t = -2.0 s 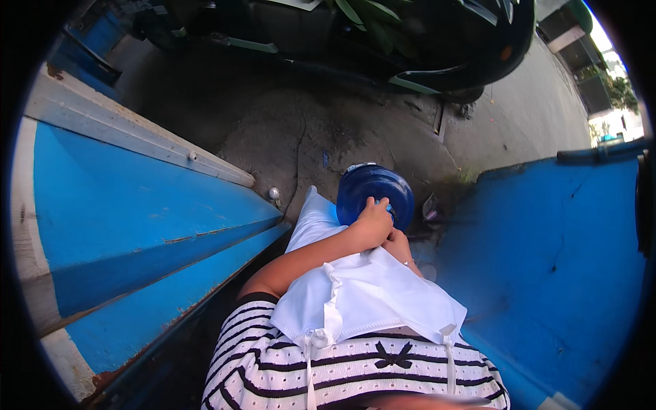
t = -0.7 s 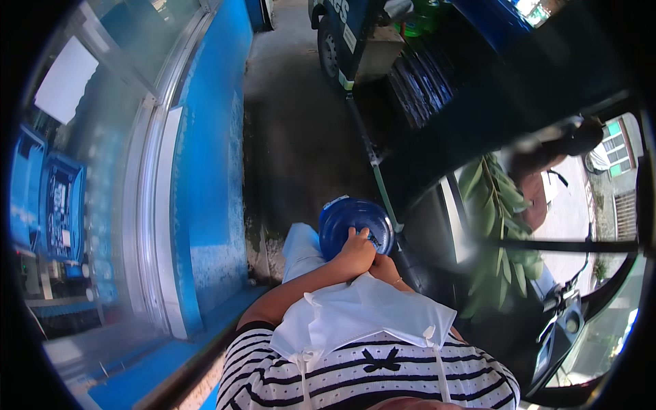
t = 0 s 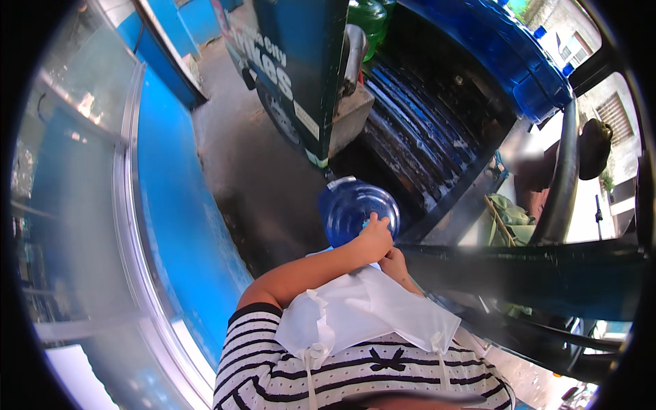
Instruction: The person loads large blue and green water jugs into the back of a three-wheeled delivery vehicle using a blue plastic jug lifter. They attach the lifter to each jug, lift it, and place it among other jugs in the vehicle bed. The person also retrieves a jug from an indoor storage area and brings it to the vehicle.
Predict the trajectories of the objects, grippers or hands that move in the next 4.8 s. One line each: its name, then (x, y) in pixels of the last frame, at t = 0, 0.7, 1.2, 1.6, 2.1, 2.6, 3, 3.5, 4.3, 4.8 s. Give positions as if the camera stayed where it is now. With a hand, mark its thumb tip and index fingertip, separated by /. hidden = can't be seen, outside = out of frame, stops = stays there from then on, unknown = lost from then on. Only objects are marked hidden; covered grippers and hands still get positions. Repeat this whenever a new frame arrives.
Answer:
large blue water jug: (359, 212) (375, 160) (371, 166) (372, 173) (415, 132) (434, 115) (433, 104) (432, 112) (427, 96) (423, 82)
blue plastic jug lifter: (369, 223) (378, 170) (361, 175) (347, 199) (423, 117) (449, 111) (456, 131) (444, 133) (430, 108) (431, 92)
left hand: (379, 249)/(378, 245) (372, 167)/(378, 163) (351, 177)/(355, 174) (327, 205)/(335, 202) (421, 117)/(422, 113) (448, 109)/(450, 108) (443, 123)/(443, 128) (435, 132)/(436, 135) (420, 112)/(422, 109) (432, 100)/(428, 97)
right hand: (374, 252)/(372, 250) (371, 173)/(375, 177) (350, 182)/(357, 186) (337, 215)/(342, 213) (425, 126)/(427, 124) (452, 117)/(453, 115) (452, 134)/(456, 128) (442, 142)/(446, 140) (430, 109)/(432, 119) (440, 97)/(438, 101)

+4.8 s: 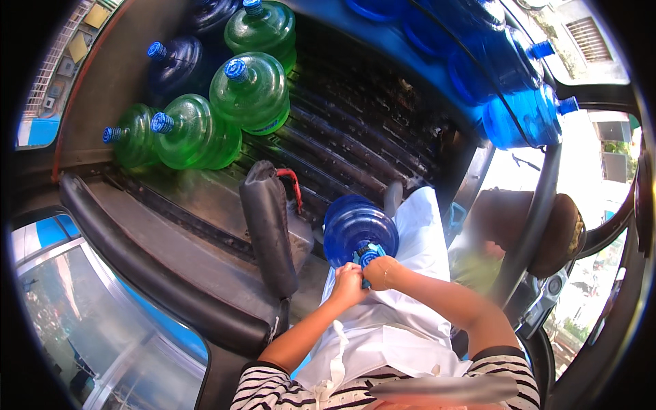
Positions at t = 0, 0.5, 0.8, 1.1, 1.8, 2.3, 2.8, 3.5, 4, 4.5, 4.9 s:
large blue water jug: (360, 233) (355, 182) (350, 91) (335, 42) (317, 54) (331, 61) (322, 66) stops
blue plastic jug lifter: (368, 261) (370, 207) (354, 120) (345, 60) (305, 31) (350, 42) (330, 42) (328, 19) outside (421, 212) (368, 211)
left hand: (367, 291)/(364, 281) (367, 227)/(364, 222) (348, 141)/(346, 134) (338, 72)/(337, 67) (353, 123)/(347, 106) (356, 238)/(352, 227) (345, 105)/(321, 113) (326, 92)/(312, 92) (322, 221)/(322, 217) (292, 205)/(292, 199) (347, 191)/(352, 187)
right hand: (375, 287)/(374, 281) (376, 227)/(377, 220) (363, 139)/(364, 135) (351, 73)/(349, 70) (311, 27)/(306, 21) (363, 36)/(360, 31) (345, 34)/(340, 30) (336, 31)/(330, 27) outside (442, 221)/(445, 214) (380, 229)/(385, 219)

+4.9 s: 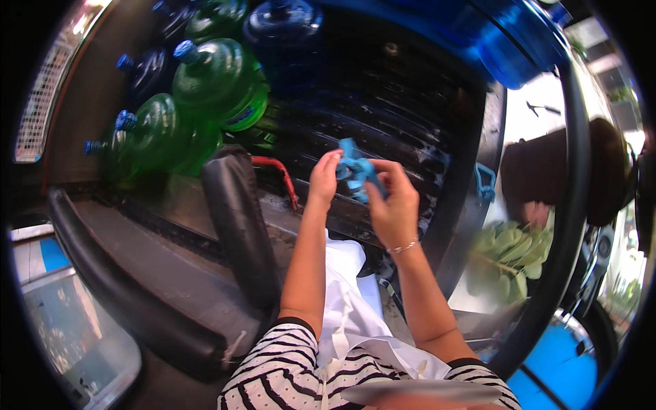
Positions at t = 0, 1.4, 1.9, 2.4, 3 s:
blue plastic jug lifter: (358, 172) (410, 401) outside (474, 407) outside
left hand: (331, 158)/(337, 153) (428, 398)/(424, 398) (464, 407)/(459, 407) (477, 405)/(474, 405) outside
right hand: (375, 186)/(378, 169) (418, 400)/(418, 388) outside (477, 409)/(477, 409) outside

